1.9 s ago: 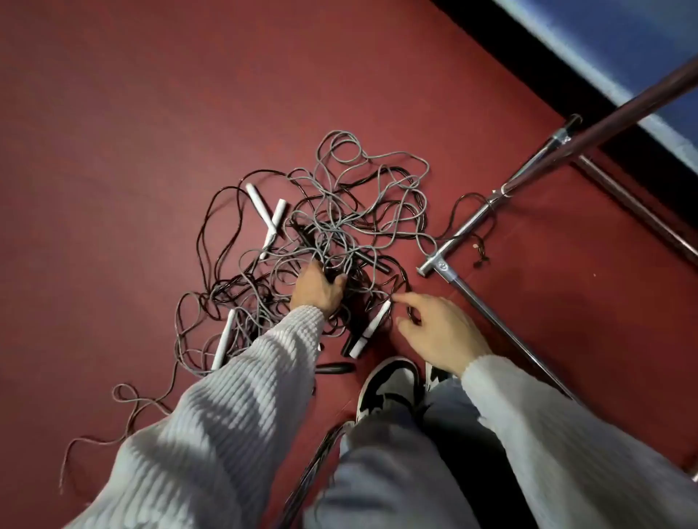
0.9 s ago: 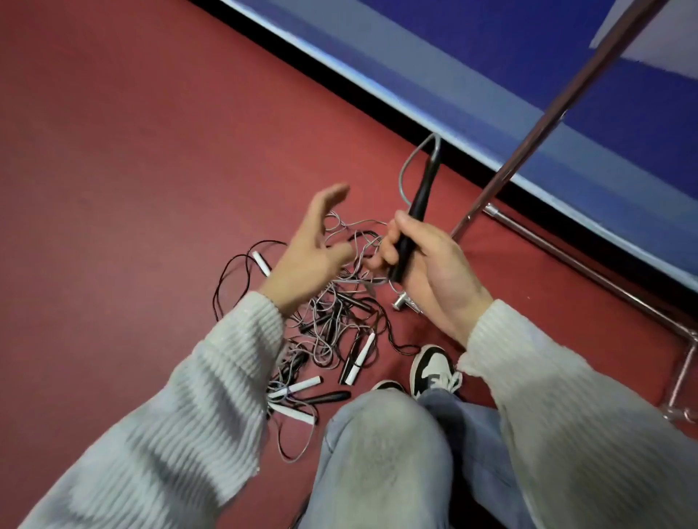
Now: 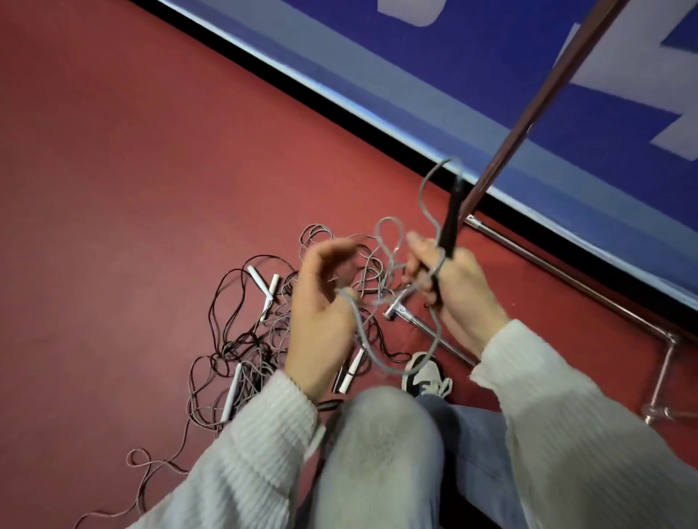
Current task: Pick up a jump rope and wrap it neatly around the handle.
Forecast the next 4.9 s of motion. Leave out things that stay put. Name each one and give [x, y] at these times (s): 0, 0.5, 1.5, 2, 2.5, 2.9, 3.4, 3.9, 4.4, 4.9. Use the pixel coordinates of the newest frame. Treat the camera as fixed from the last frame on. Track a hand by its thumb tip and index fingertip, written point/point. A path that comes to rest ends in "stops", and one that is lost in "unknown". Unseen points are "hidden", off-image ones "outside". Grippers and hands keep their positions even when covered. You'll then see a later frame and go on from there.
grey jump rope with black handles: [447, 235] [604, 158] [428, 119] [450, 234] [473, 236] hidden outside outside hidden hidden
left hand: [366, 293]/[367, 251] [314, 269]/[325, 282] [362, 319]/[350, 248] [271, 173]/[300, 191] [379, 36]/outside [478, 437]/[464, 314] [246, 221]/[261, 214] [463, 126]/[490, 146] unknown
right hand: [396, 240]/[405, 276] [614, 98]/[607, 161] [423, 40]/[422, 108] [416, 235]/[400, 230] [391, 239]/[388, 271] unknown

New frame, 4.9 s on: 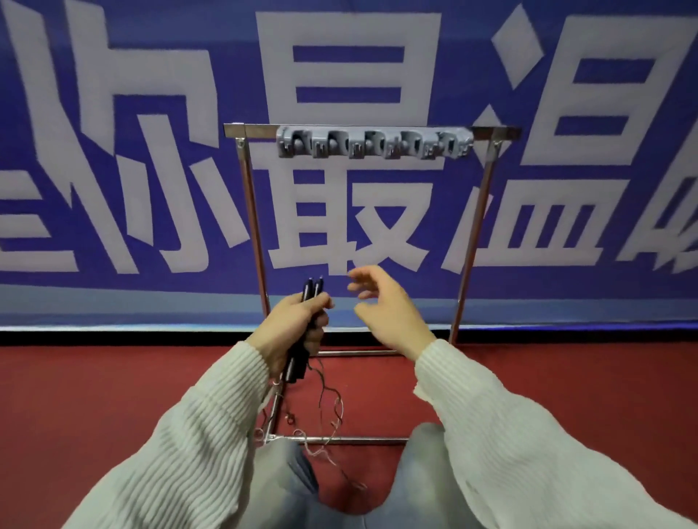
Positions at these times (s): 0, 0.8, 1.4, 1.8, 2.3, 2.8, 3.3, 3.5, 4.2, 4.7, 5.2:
grey jump rope with black handles: [304, 327] [321, 322] [328, 322] [324, 317] [350, 361] [325, 338] [306, 297] [291, 309] [312, 332] [331, 353] [307, 366]
left hand: [328, 296]/[330, 305] [331, 330]/[334, 330] [338, 334]/[332, 340] [321, 306]/[333, 339] [345, 371]/[352, 352] [317, 350]/[313, 342] [307, 303]/[318, 322] [295, 313]/[294, 318] [316, 344]/[315, 345] [327, 377]/[332, 395] [311, 374]/[303, 372]
right hand: [358, 305]/[347, 279] [354, 281]/[356, 318] [337, 291]/[341, 308] [366, 284]/[355, 290] [337, 324]/[353, 337] [352, 359]/[352, 364] [343, 341]/[340, 371] [333, 364]/[341, 388] [339, 377]/[365, 391] [336, 354]/[349, 377] [343, 382]/[361, 388]

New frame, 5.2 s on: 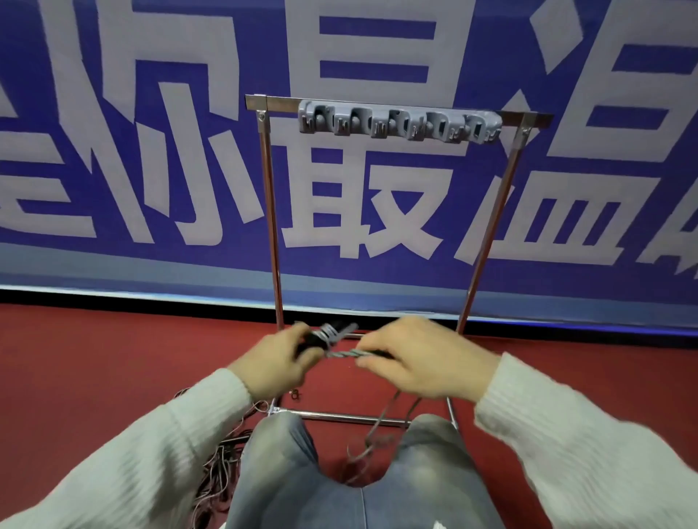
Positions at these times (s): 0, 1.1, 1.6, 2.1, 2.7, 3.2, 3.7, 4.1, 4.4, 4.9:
grey jump rope with black handles: [320, 340] [350, 324] [394, 415] [339, 329] [287, 302] [361, 307] [403, 396] [322, 279] [303, 257] [300, 276]
left hand: [323, 349]/[315, 347] [350, 342]/[350, 345] [367, 422]/[352, 425] [336, 341]/[315, 348] [282, 313]/[267, 316] [351, 327]/[351, 339] [384, 404]/[380, 402] [314, 315]/[330, 312] [303, 274]/[315, 282] [297, 289]/[307, 297]
right hand: [355, 358]/[372, 365] [355, 338]/[363, 353] [353, 361]/[359, 348] [365, 377]/[379, 383] [371, 347]/[380, 369] [380, 332]/[381, 342] [390, 350]/[384, 354] [390, 352]/[372, 348] [379, 350]/[369, 359] [399, 344]/[409, 365]

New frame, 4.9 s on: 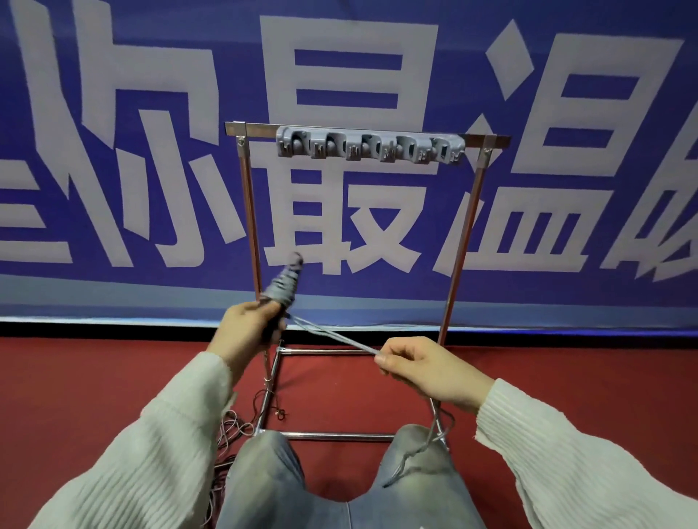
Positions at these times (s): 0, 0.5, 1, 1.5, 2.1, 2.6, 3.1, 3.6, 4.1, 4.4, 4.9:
grey jump rope with black handles: [280, 292] [410, 435] [328, 300] [276, 271] [383, 413] [373, 402] [412, 408] [365, 397] [363, 358] [337, 325] [351, 363]
left hand: [278, 305]/[287, 313] [392, 437]/[400, 437] [321, 316]/[333, 322] [271, 287]/[285, 289] [361, 413]/[349, 418] [363, 412]/[351, 430] [396, 423]/[409, 414] [357, 401]/[342, 398] [358, 388]/[369, 394] [336, 351]/[335, 363] [341, 376]/[337, 394]
right hand: [375, 353]/[386, 373] [368, 354]/[371, 368] [376, 362]/[371, 374] [386, 362]/[373, 367] [388, 332]/[386, 347] [387, 327]/[387, 340] [374, 345]/[376, 355] [376, 398]/[382, 400] [376, 401]/[367, 398] [384, 384]/[363, 392] [370, 392]/[375, 386]

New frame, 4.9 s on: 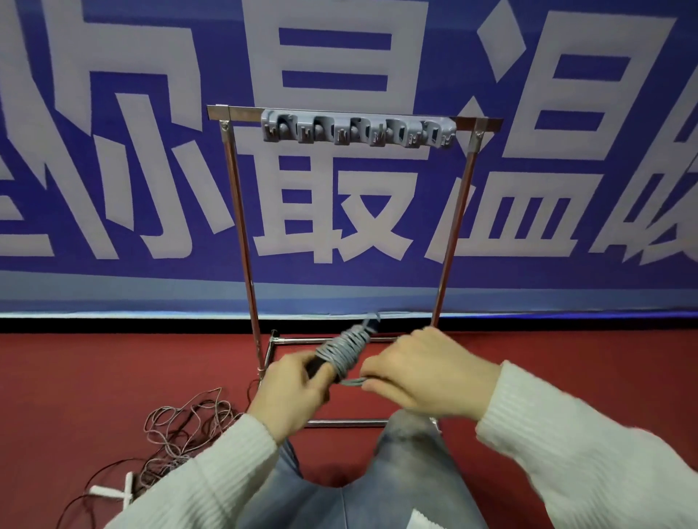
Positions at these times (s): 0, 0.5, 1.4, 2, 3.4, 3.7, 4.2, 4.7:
grey jump rope with black handles: [341, 351] [370, 365] [332, 346] [326, 359] [322, 341] [328, 340] [340, 352] [332, 347]
left hand: [332, 364]/[328, 382] [365, 390]/[376, 394] [339, 341]/[334, 331] [312, 342]/[324, 334] [321, 346]/[318, 344] [325, 339]/[328, 341] [334, 345]/[342, 339] [324, 333]/[327, 336]
right hand: [360, 380]/[366, 373] [372, 356]/[358, 354] [340, 361]/[341, 366] [355, 345]/[327, 330] [326, 368]/[324, 351] [337, 350]/[337, 336] [346, 344]/[345, 346] [344, 350]/[328, 337]

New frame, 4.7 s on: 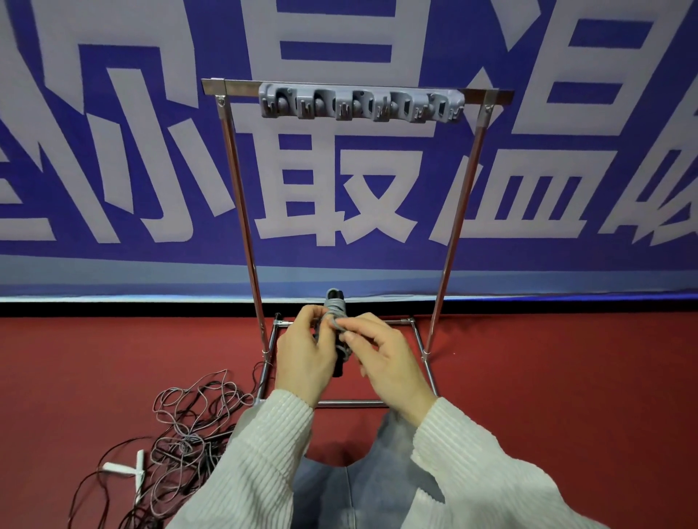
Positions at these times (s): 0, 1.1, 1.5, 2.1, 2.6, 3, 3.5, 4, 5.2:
grey jump rope with black handles: [336, 329] [340, 330] [336, 318] [338, 324] [332, 321] [342, 313] [343, 302] [323, 214] [268, 146]
left hand: [327, 316]/[331, 318] [326, 323]/[336, 318] [334, 320]/[339, 304] [336, 330]/[335, 314] [335, 320]/[325, 301] [348, 318]/[339, 298] [334, 280]/[354, 281] [322, 184]/[329, 189] [258, 103]/[264, 113]
right hand: [348, 333]/[332, 320] [347, 335]/[342, 331] [347, 324]/[348, 318] [348, 329]/[351, 328] [369, 309]/[369, 306] [358, 301]/[357, 290] [362, 260]/[355, 260] [323, 174]/[319, 175] [273, 107]/[273, 110]

